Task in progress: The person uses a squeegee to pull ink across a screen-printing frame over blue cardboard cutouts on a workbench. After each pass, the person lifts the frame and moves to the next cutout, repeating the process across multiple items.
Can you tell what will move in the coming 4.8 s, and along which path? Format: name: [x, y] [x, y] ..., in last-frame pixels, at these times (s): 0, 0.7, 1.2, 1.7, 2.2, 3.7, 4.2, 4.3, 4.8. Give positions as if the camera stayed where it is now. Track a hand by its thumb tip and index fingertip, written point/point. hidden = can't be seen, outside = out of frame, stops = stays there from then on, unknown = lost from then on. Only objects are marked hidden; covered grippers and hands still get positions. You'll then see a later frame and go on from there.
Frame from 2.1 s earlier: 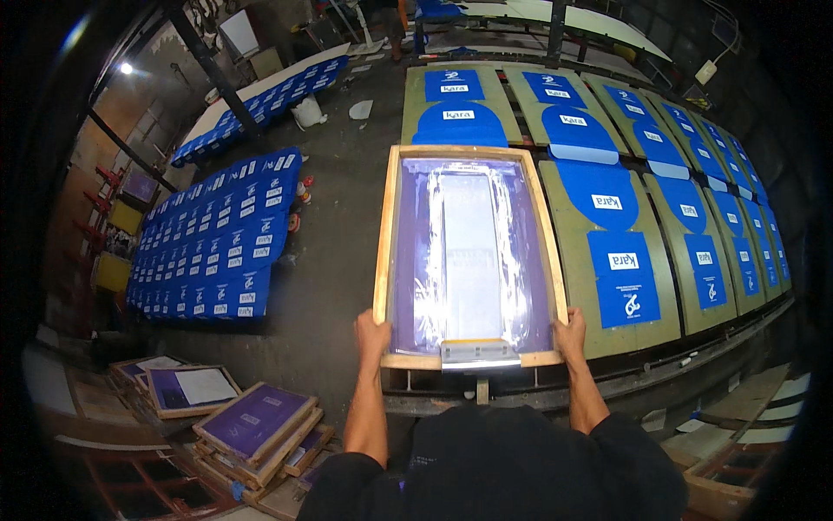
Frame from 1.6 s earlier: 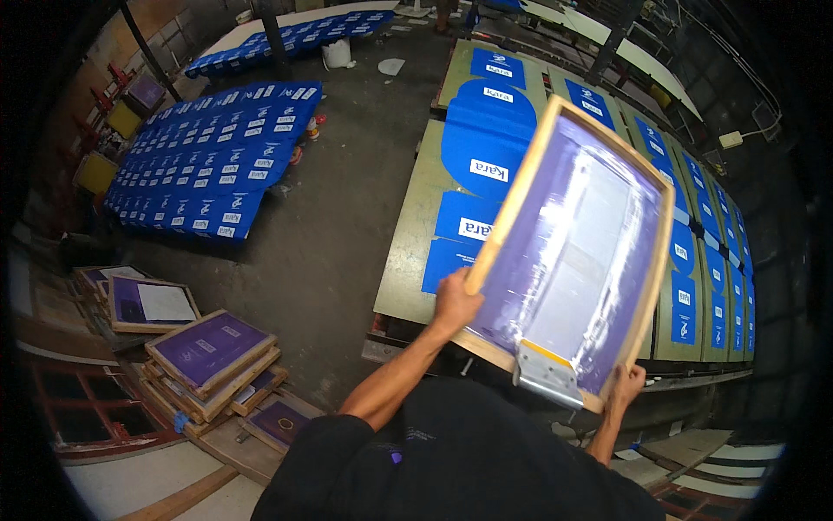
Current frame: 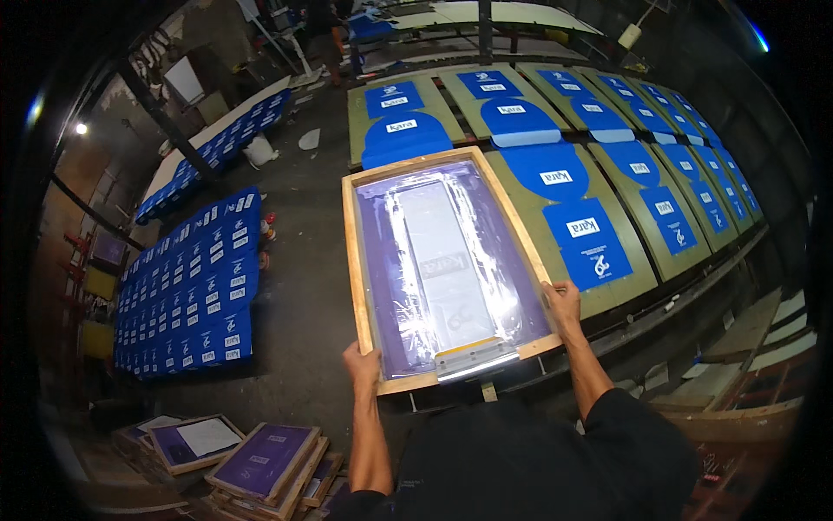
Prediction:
large rounded blue kara cutout: [547, 169] [547, 169] [547, 169] [547, 169] [547, 169] [547, 169] [558, 169] [563, 159] [580, 137]
left hand: [376, 351]/[373, 343] [379, 351]/[373, 349] [331, 385]/[330, 385] [376, 426]/[374, 431] [588, 414]/[580, 402] [617, 206]/[616, 212] [575, 174]/[581, 176] [584, 160]/[590, 164] [602, 99]/[600, 104]
right hand: [547, 286]/[555, 288] [542, 305]/[548, 307] [543, 348]/[550, 345] [506, 449]/[510, 451] [595, 455]/[597, 454] [583, 179]/[584, 183] [583, 162]/[586, 167] [591, 156]/[592, 162] [619, 138]/[617, 140]

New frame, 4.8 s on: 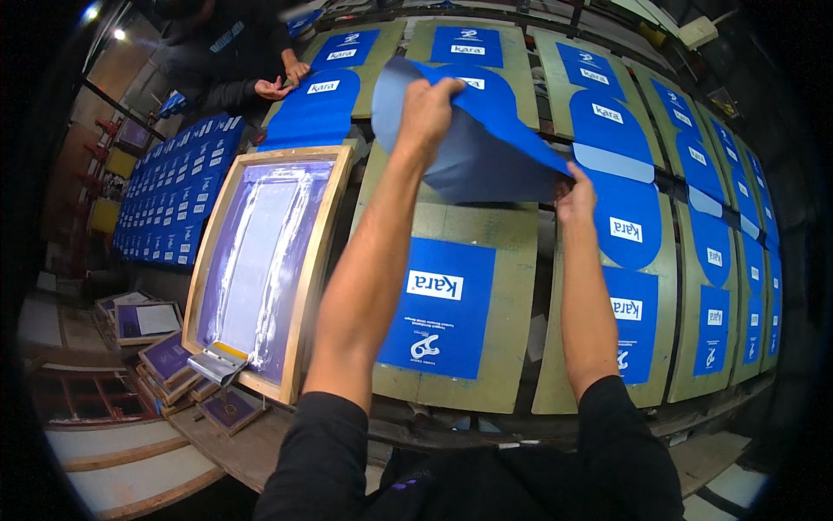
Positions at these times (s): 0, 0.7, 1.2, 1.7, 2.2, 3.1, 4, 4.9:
large rounded blue kara cutout: [469, 143] [466, 180] stops
blue rectangle with 29 logo: [429, 339] [429, 339] [429, 339] [422, 347] [478, 246] [463, 182] stops
blue rectangle with kara label: [440, 274] [440, 274] [440, 274] [440, 274] [440, 274] [440, 274] [431, 271] [518, 176]
left hand: [461, 83]/[463, 92] [390, 188]/[387, 197] [358, 271]/[361, 271] [372, 400]/[376, 398] [343, 404]/[335, 398] [351, 391]/[338, 382] stops
right hand: [570, 164]/[569, 166] [534, 223]/[534, 232] [511, 300]/[516, 295] [465, 335]/[473, 323] [502, 222]/[495, 225] [484, 200]/[485, 210] [476, 248]/[485, 238] [538, 197]/[556, 196]

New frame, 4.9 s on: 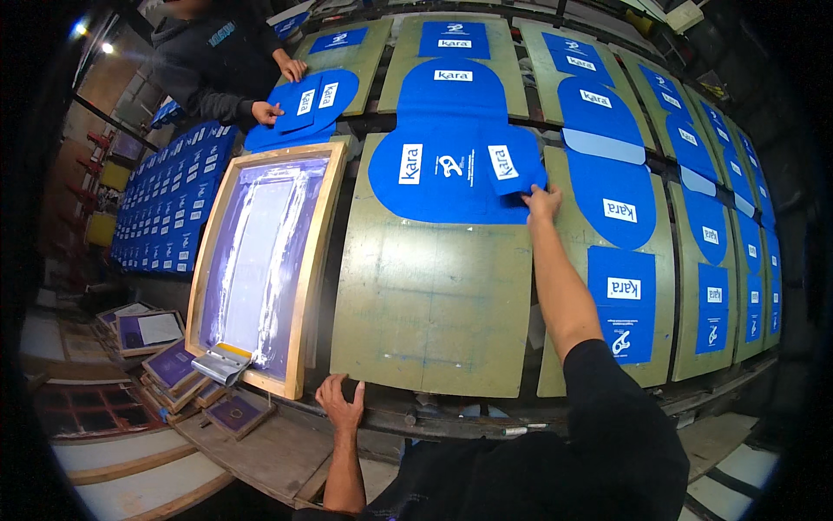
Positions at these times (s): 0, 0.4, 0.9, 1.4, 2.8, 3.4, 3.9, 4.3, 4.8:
large rounded blue kara cutout: [612, 195] [612, 195] [612, 195] [614, 191] [528, 235] [474, 286] [453, 285] stops
left hand: [361, 385]/[344, 376] [361, 384]/[344, 375] [356, 378]/[342, 371] [564, 325]/[558, 319] [433, 241]/[431, 236] [384, 294]/[382, 309] [362, 289]/[358, 296] [382, 328]/[378, 327] [359, 398]/[348, 393]
right hand: [532, 185]/[549, 183] [525, 211]/[547, 212] [639, 297]/[646, 298] [642, 218]/[644, 225] [636, 229]/[638, 232] [528, 347]/[526, 354] [603, 341]/[602, 342] [643, 338]/[652, 338] [663, 322]/[661, 327]

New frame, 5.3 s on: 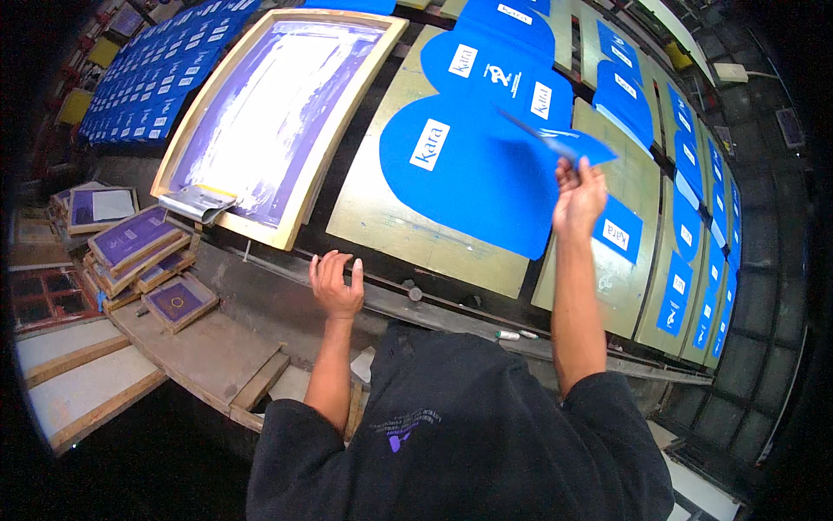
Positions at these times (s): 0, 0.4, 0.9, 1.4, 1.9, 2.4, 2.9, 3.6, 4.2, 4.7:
blue rectangle with 29 logo: [562, 138] [485, 173] [490, 166] [467, 174] [469, 158] stops
blue rectangle with kara label: [617, 229] [617, 229] [617, 229] [617, 229] [617, 229] [617, 229] [639, 221] [530, 180] [523, 179] [523, 179]
left hand: [357, 262]/[349, 256] [358, 263]/[351, 259] [358, 262]/[352, 259] [357, 261]/[352, 257] [354, 256]/[349, 254] [341, 275]/[312, 295] [348, 286]/[330, 302] [356, 280]/[332, 294] [342, 270]/[324, 289] [489, 304]/[461, 314]
right hand: [581, 160]/[583, 162] [490, 205]/[493, 211] [487, 199]/[487, 206] [453, 206]/[453, 211] [552, 229]/[550, 230] [636, 223]/[641, 212] [659, 196]/[651, 199] [544, 212]/[539, 212] [541, 235]/[538, 235] [686, 267]/[683, 268]

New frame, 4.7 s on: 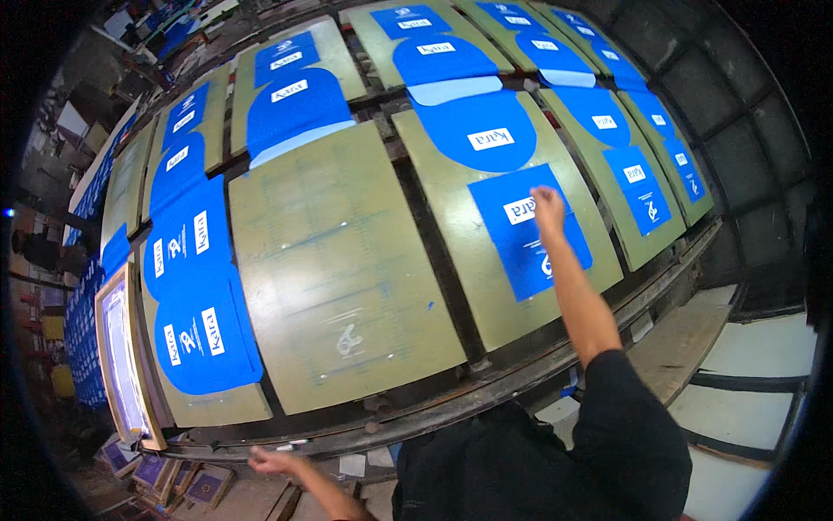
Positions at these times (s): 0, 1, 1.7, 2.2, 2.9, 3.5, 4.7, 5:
large rounded blue kara cutout: [479, 128] [479, 128] [451, 147] [334, 153] [319, 197] [310, 195] stops
blue rectangle with 29 logo: [540, 260] [540, 260] [540, 260] [540, 260] [540, 260] [540, 260] [299, 139] [310, 160]
left hand: [245, 447]/[245, 457] [537, 211]/[532, 214] [441, 134]/[429, 129] [221, 164]/[224, 154] [249, 227]/[243, 233] [302, 332]/[287, 322] [315, 442]/[295, 436] [316, 441]/[299, 436]
right hand: [527, 195]/[530, 197] [523, 132]/[530, 133] [527, 116]/[521, 126] [429, 141]/[425, 140] [367, 233]/[370, 243] [580, 259]/[596, 252] [327, 101]/[333, 102] [321, 183]/[328, 181]

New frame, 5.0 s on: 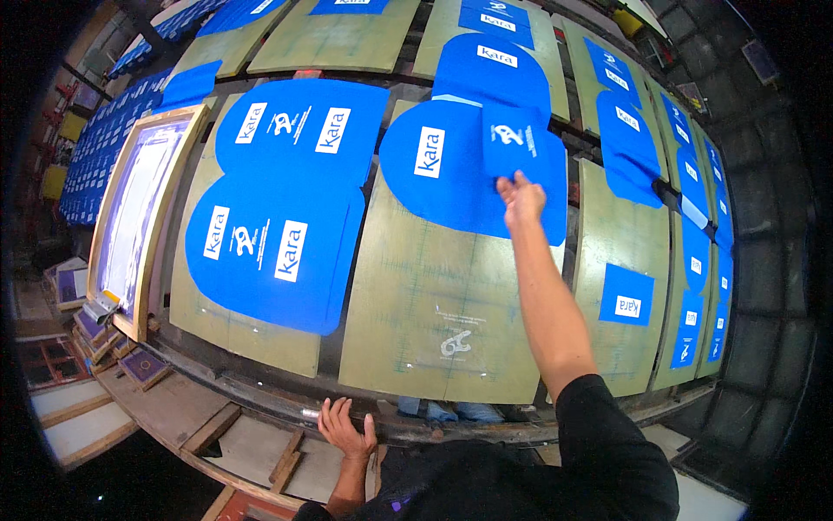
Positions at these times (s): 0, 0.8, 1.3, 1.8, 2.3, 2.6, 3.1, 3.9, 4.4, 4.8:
blue rectangle with 29 logo: [513, 141] [474, 156] stops
blue rectangle with kara label: [627, 297] [627, 297] [627, 297] [632, 291] [637, 208] [579, 162] [543, 178] [563, 177] stops
left hand: [368, 414]/[347, 401] [367, 413]/[346, 400] [367, 406]/[344, 393] [368, 408]/[346, 396] [372, 414]/[347, 401] [365, 412]/[342, 399] [368, 412]/[346, 399] [576, 413]/[561, 408] [670, 346]/[664, 336] [672, 349]/[667, 338]
right hand: [516, 172]/[520, 173] [459, 217]/[453, 226] [647, 290]/[655, 292] [650, 280]/[651, 282] [668, 157]/[660, 167] [602, 179]/[594, 181] [547, 212]/[539, 223] [701, 287]/[700, 288] [706, 272]/[705, 274] [705, 268]/[706, 268]

